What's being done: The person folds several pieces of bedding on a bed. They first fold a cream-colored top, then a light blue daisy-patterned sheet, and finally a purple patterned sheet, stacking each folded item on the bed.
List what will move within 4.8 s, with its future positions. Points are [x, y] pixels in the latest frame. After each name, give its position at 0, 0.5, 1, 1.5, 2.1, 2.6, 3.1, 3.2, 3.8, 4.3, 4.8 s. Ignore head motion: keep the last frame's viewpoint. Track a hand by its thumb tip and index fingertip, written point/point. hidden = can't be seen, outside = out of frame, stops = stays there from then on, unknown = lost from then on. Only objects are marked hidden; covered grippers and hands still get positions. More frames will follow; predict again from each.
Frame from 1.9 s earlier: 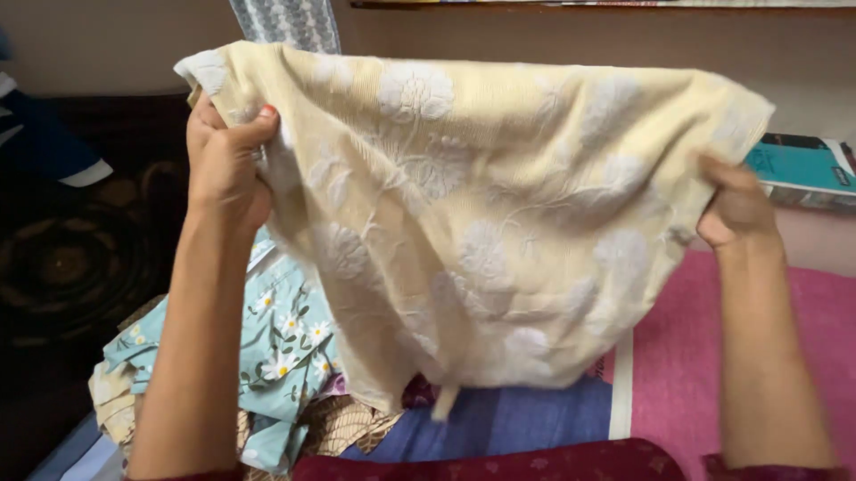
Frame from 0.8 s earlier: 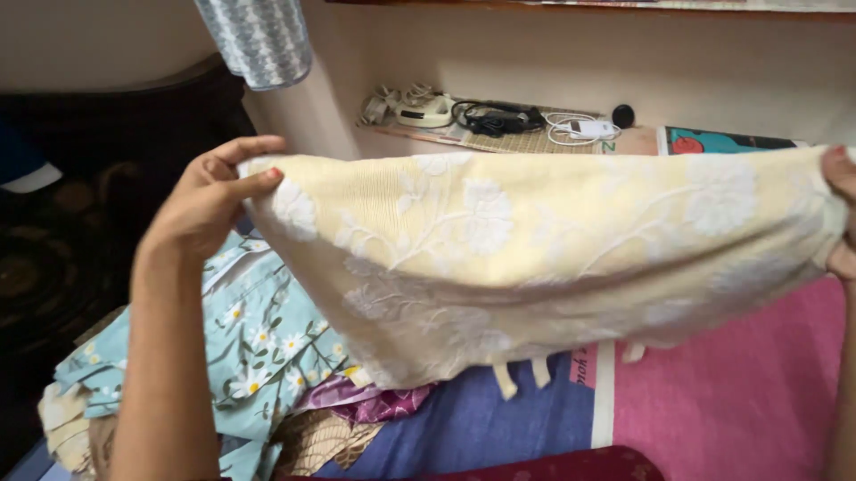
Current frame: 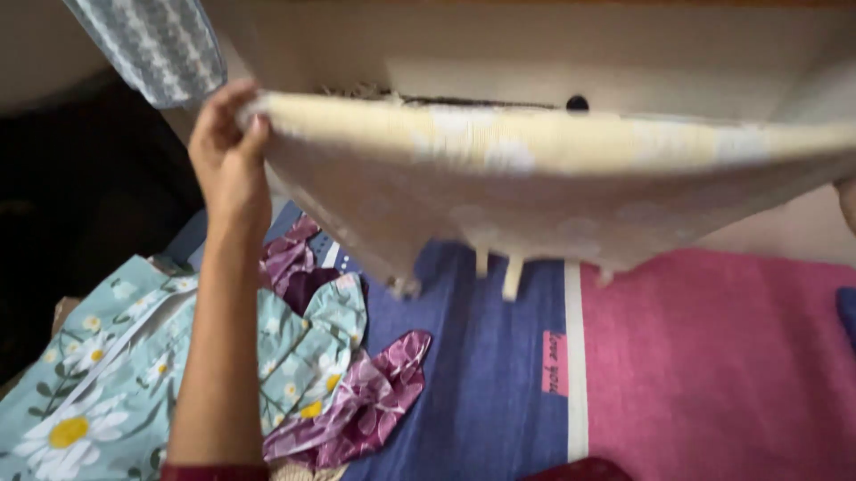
cream floral cloth with tabs: [528, 180] [508, 352] [537, 326] [523, 303] [505, 297] [496, 296] [535, 346] [518, 317] [501, 417] [482, 356] [581, 365]
left hand: [269, 132]/[257, 97] [362, 424]/[372, 407] [350, 295]/[352, 272] [248, 192]/[200, 133] [171, 209]/[167, 177] [180, 251]/[154, 216] [264, 182]/[244, 148] [339, 182]/[316, 141] [509, 273]/[513, 219] [473, 248]/[481, 220] [396, 259]/[398, 235]
right hand: [775, 162]/[758, 159] [689, 384]/[695, 394] [738, 294]/[731, 291] outside outside/[851, 170] outside/[845, 170] [766, 144]/[789, 171] [719, 157]/[721, 171] [587, 259]/[514, 273] [596, 323]/[585, 307] [725, 351]/[716, 306]

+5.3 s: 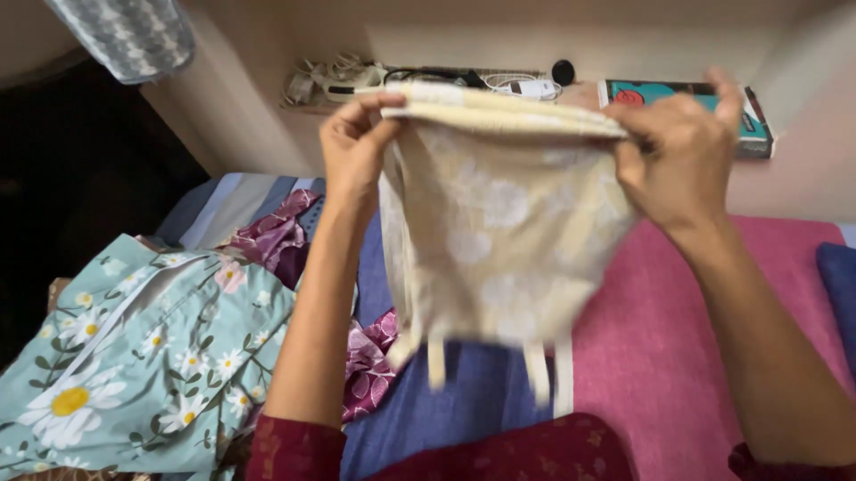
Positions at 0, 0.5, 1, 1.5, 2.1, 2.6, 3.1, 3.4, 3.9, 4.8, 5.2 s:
cream floral cloth with tabs: [495, 220] [511, 289] [506, 351] [499, 334] [492, 331] [502, 337] [574, 268] [576, 284] [580, 305] stops
light blue daisy cushion cover: [140, 354] [140, 354] [140, 354] [140, 354] [140, 354] [140, 354] [140, 354] [140, 354] [140, 354] [288, 313] [418, 317]
left hand: [400, 123]/[400, 102] [431, 353]/[433, 348] [440, 342]/[441, 323] [453, 359]/[420, 347] [460, 356]/[443, 352] [461, 360]/[454, 353] [519, 292]/[489, 276] [476, 322]/[451, 298] [239, 358]/[166, 357] [282, 368]/[209, 325] [286, 355]/[283, 322]
right hand: [625, 139]/[609, 124] [611, 339]/[593, 343] [563, 335]/[554, 318] [547, 329]/[573, 324] [532, 325]/[547, 316] [541, 339]/[554, 338] [631, 281]/[666, 272] [559, 308]/[587, 283] [386, 363]/[396, 323] [312, 334]/[304, 314] [398, 261]/[389, 265]

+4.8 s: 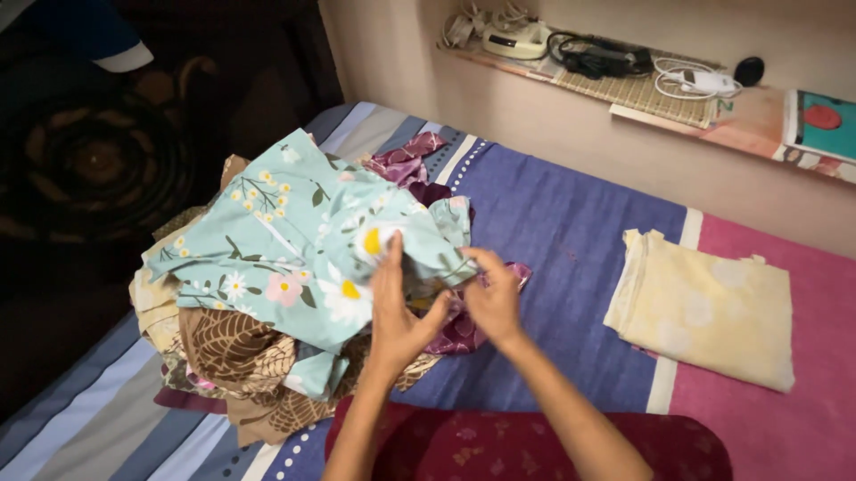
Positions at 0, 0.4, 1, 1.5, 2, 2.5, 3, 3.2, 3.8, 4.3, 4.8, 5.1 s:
cream floral cloth with tabs: [705, 310] [705, 310] [705, 310] [705, 310] [705, 310] [705, 310] [705, 310] [718, 296] [705, 279] [832, 280] [824, 280] [824, 280]
light blue daisy cushion cover: [408, 247] [539, 283] [576, 235] [531, 306] [540, 313] [545, 270] [566, 263] [554, 271] [526, 279] [526, 279] [538, 269] [531, 256]
left hand: [446, 295]/[394, 237] [428, 285]/[435, 253] [431, 266]/[418, 256] [451, 268]/[469, 276] [399, 251]/[416, 254] [429, 255]/[428, 231] [529, 262]/[502, 213] [556, 304]/[526, 256] [630, 307]/[620, 314] [734, 311]/[696, 281] [596, 300]/[590, 272] [616, 289]/[574, 248]
right hand: [462, 271]/[458, 250] [599, 218]/[585, 220] [799, 176]/[762, 173] [687, 250]/[665, 251] [715, 259]/[699, 252] [728, 263]/[714, 246] [688, 283]/[707, 245] [712, 308]/[759, 316] [736, 296]/[735, 294] outside [622, 271]/[615, 275] [600, 247]/[590, 248]

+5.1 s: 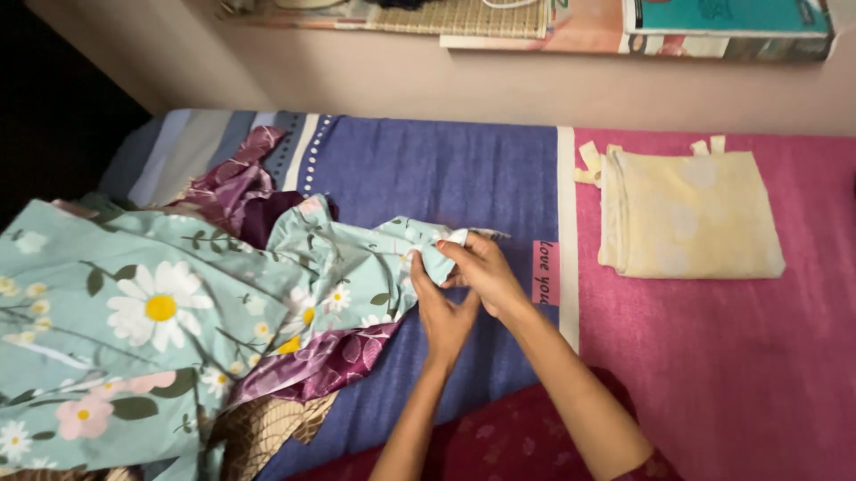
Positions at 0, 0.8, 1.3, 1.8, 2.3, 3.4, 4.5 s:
light blue daisy cushion cover: [395, 265] [446, 317] [463, 278] [461, 137] [494, 210] [496, 316] [512, 263]
left hand: [476, 286]/[421, 255] [379, 263]/[377, 246] [346, 254]/[359, 230] [312, 72]/[309, 27] [371, 297]/[394, 265] [394, 309]/[386, 301] [408, 308]/[421, 309]
right hand: [446, 246]/[439, 248] [399, 243]/[382, 232] [555, 294]/[545, 257] [660, 90]/[658, 88] [641, 258]/[641, 252] [578, 239]/[580, 218] [647, 283]/[625, 264]

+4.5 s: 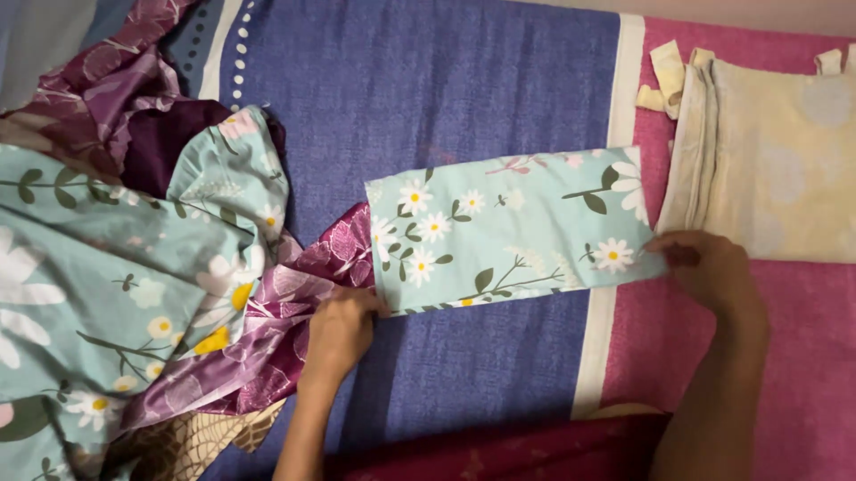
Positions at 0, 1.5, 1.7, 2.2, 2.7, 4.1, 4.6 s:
light blue daisy cushion cover: [508, 230] [525, 235] [528, 234] [444, 250] [437, 247] [472, 226] [779, 195]
left hand: [367, 305]/[384, 306] [483, 330]/[470, 276] [479, 319]/[474, 279] [425, 283]/[401, 254] [379, 284]/[366, 240] [454, 301]/[438, 246] [687, 210]/[728, 187]
right hand: [686, 270]/[660, 242] [644, 229]/[643, 226] [646, 238]/[637, 201] [457, 281]/[474, 226] [452, 286]/[468, 237] [497, 241]/[491, 198] [780, 234]/[816, 205]

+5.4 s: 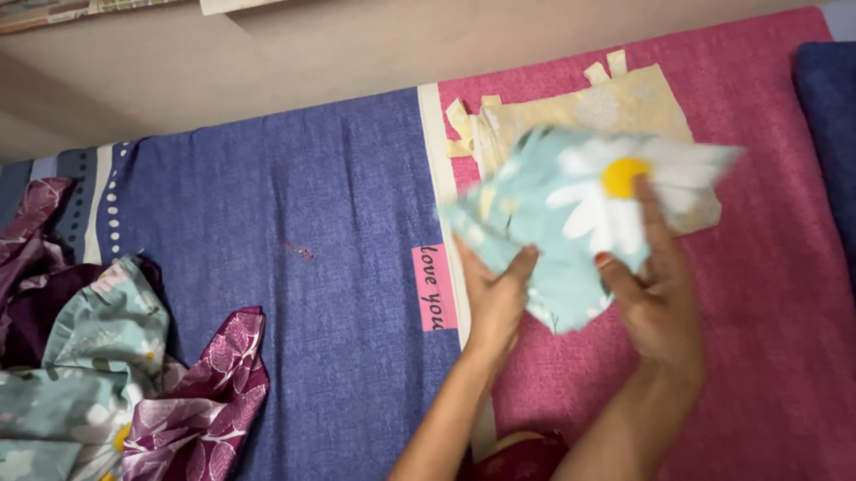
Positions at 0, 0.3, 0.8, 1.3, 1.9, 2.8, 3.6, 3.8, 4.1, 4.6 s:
light blue daisy cushion cover: [582, 214] [631, 150] [608, 175] stops
light blue daisy cushion cover: [27, 461] [27, 461] [27, 461] outside outside [224, 350] [335, 323] [335, 309] [387, 280] [367, 286]
light blue daisy cloth: [87, 367] [87, 367] [87, 367] [87, 367] [87, 367] [87, 367] [87, 367] [87, 367] outside outside
purple leaf-patterned satin cloth: [201, 408] [201, 408] [201, 408] [201, 408] [201, 408] [201, 408] [201, 408] [201, 408] outside [162, 426]
left hand: [535, 246]/[481, 200] [576, 174]/[489, 133] [249, 400]/[199, 360] outside/[10, 454] outside/[53, 456] [210, 451]/[185, 410] [274, 440]/[212, 369] [267, 415]/[241, 363] [238, 396]/[220, 352] [135, 414]/[115, 383]
right hand: [599, 265]/[644, 181] [588, 238]/[659, 207] [443, 283]/[484, 217] [244, 468]/[224, 407] [287, 407]/[286, 397] [357, 297]/[344, 270] [344, 384]/[330, 325] [390, 303]/[390, 282] [432, 293]/[449, 268] [395, 313]/[411, 292]

